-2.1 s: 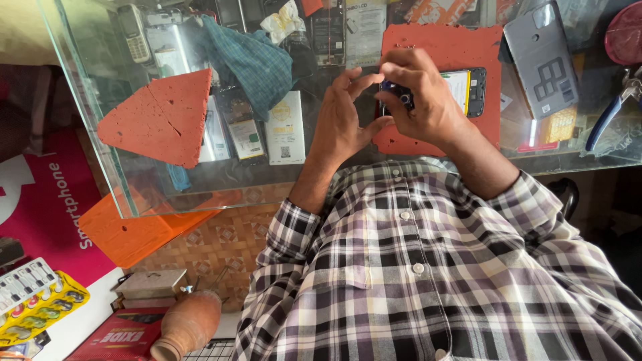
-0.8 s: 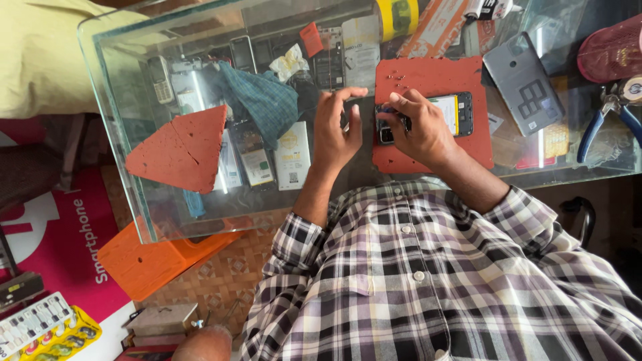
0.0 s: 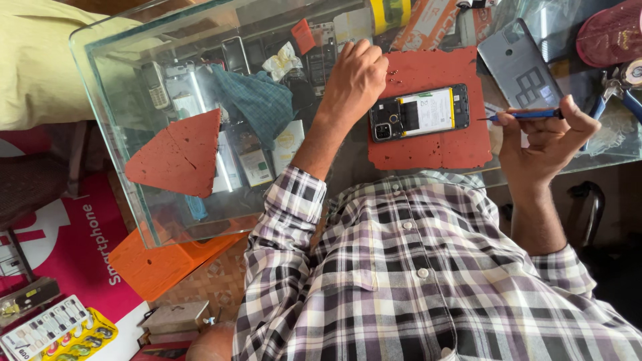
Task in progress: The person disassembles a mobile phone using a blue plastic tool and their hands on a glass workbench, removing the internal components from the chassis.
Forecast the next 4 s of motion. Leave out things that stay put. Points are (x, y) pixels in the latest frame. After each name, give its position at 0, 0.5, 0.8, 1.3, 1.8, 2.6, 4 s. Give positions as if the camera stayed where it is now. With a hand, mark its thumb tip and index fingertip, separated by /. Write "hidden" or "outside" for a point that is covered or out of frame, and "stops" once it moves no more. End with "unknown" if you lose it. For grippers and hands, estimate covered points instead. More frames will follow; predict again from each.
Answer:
blue precision screwdriver: (526, 115) (522, 128) (486, 153) (464, 154) (473, 128) (468, 123) (470, 121)
left hand: (381, 65)/(378, 70) (397, 111)/(388, 106) (432, 143)/(417, 127) (437, 148)/(423, 132) (435, 135)/(451, 112) (445, 136)/(446, 104) (382, 73)/(380, 65)
right hand: (512, 116)/(559, 109) (507, 128)/(567, 121) (471, 151)/(529, 147) (457, 153)/(473, 150) (473, 130)/(499, 115) (463, 126)/(492, 108) (451, 125)/(482, 106)

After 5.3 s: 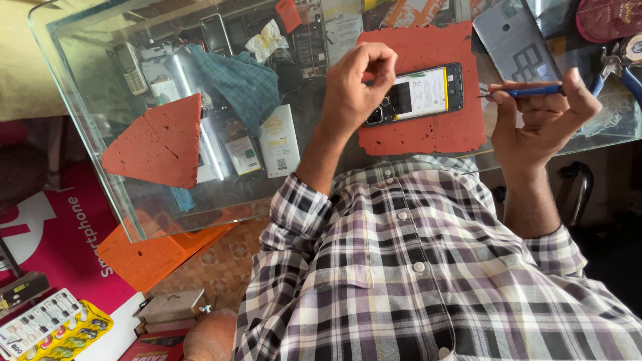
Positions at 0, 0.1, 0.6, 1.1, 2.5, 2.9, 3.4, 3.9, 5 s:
blue precision screwdriver: (527, 92) (529, 95) (491, 111) (467, 119) (472, 55) (478, 53) (468, 57) (480, 58) (482, 56)
left hand: (393, 66)/(389, 58) (409, 78)/(402, 63) (440, 113)/(420, 80) (442, 112)/(427, 81) (418, 83)/(428, 55) (353, 87)/(368, 73) (316, 81)/(333, 65) (317, 75)/(328, 60) (385, 54)/(378, 53)
right hand: (503, 91)/(563, 78) (504, 92)/(573, 77) (471, 110)/(535, 100) (453, 117)/(493, 114) (465, 62)/(494, 36) (467, 60)/(493, 33) (460, 60)/(485, 40) (460, 61)/(500, 35) (463, 57)/(497, 30)

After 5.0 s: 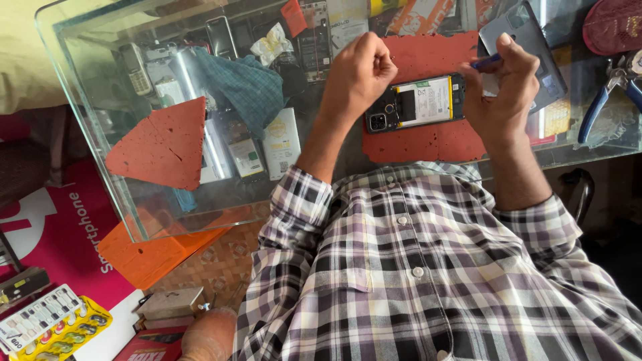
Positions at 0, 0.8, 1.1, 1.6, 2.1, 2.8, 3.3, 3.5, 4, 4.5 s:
blue precision screwdriver: (485, 62) (472, 66) (489, 62) (490, 109) (472, 115) (476, 105) (484, 93) (484, 92) (490, 90) (489, 85)
left hand: (387, 57)/(380, 57) (422, 102)/(413, 90) (428, 102)/(427, 93) (438, 110)/(423, 99) (440, 111)/(424, 98) (452, 101)/(435, 89) (445, 103)/(458, 87) (442, 106)/(458, 90) (443, 107)/(456, 86) (369, 62)/(370, 52)
right hand: (466, 62)/(500, 37) (467, 65)/(491, 49) (470, 62)/(511, 45) (470, 110)/(531, 97) (461, 117)/(506, 107) (474, 107)/(511, 94) (486, 93)/(508, 74) (486, 94)/(509, 73) (470, 92)/(509, 72) (477, 91)/(511, 70)

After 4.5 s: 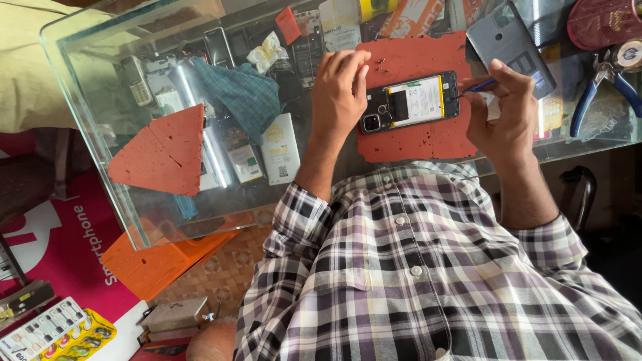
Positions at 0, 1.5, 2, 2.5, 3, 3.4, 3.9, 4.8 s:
blue precision screwdriver: (480, 85) (475, 89) (490, 87) (488, 103) (456, 136) (450, 140) (477, 95) (485, 85)
left hand: (364, 68)/(364, 58) (387, 74)/(385, 77) (374, 108)/(362, 95) (391, 129)/(369, 113) (418, 138)/(397, 119) (420, 135)/(400, 116) (447, 108)/(438, 73) (446, 106)/(454, 70)
right hand: (468, 91)/(499, 69) (465, 93)/(486, 75) (469, 93)/(500, 70) (469, 108)/(511, 88) (447, 138)/(489, 122) (440, 141)/(474, 131) (479, 97)/(496, 80) (478, 84)/(504, 65)

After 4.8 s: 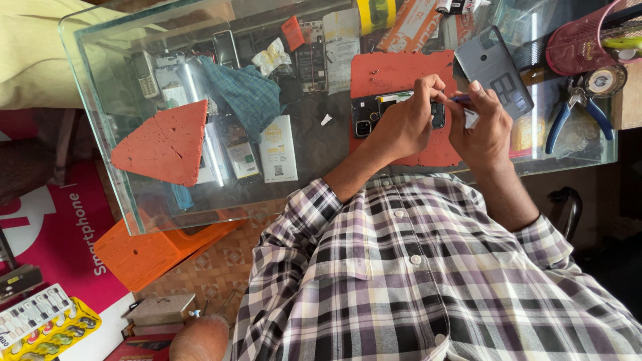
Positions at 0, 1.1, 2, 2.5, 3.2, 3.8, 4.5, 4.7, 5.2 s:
blue precision screwdriver: (459, 98) (462, 91) (460, 92) (455, 93) (474, 96) (409, 133) (370, 116) stops
left hand: (426, 117)/(433, 84) (366, 71)/(364, 67) (355, 76)/(349, 72) (345, 122)/(339, 118) (358, 127)/(354, 123) (380, 140)/(359, 132) (363, 128)/(350, 115) (358, 133)/(352, 113) (358, 140)/(352, 116)
right hand: (454, 97)/(475, 81) (443, 93)/(471, 69) (442, 91)/(470, 73) (449, 96)/(470, 78) (457, 100)/(493, 83) (402, 140)/(431, 117) (379, 118)/(378, 101) (378, 117)/(374, 100) (376, 120)/(370, 101)

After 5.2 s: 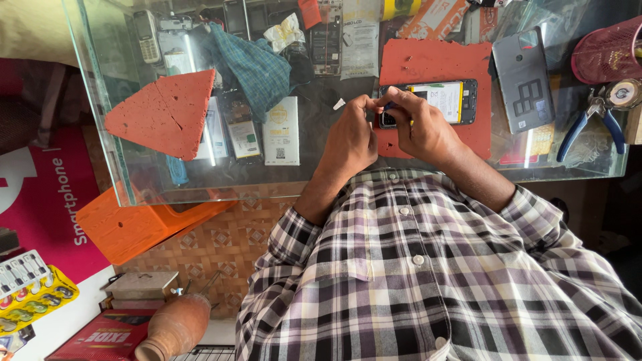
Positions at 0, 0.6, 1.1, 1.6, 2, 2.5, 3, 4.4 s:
blue precision screwdriver: (387, 105) (386, 104) (389, 104) (388, 103) (393, 105) (384, 110) (386, 110) (513, 104)
left hand: (371, 129)/(368, 103) (387, 123)/(364, 82) (387, 121)/(365, 83) (386, 121)/(360, 85) (388, 120)/(360, 84) (386, 120)/(361, 83) (386, 119)/(369, 83) (395, 122)/(390, 111)
right hand: (395, 110)/(394, 88) (384, 114)/(393, 89) (377, 113)/(391, 84) (385, 109)/(392, 86) (385, 111)/(399, 86) (389, 111)/(386, 97) (389, 109)/(395, 93) (494, 102)/(543, 92)

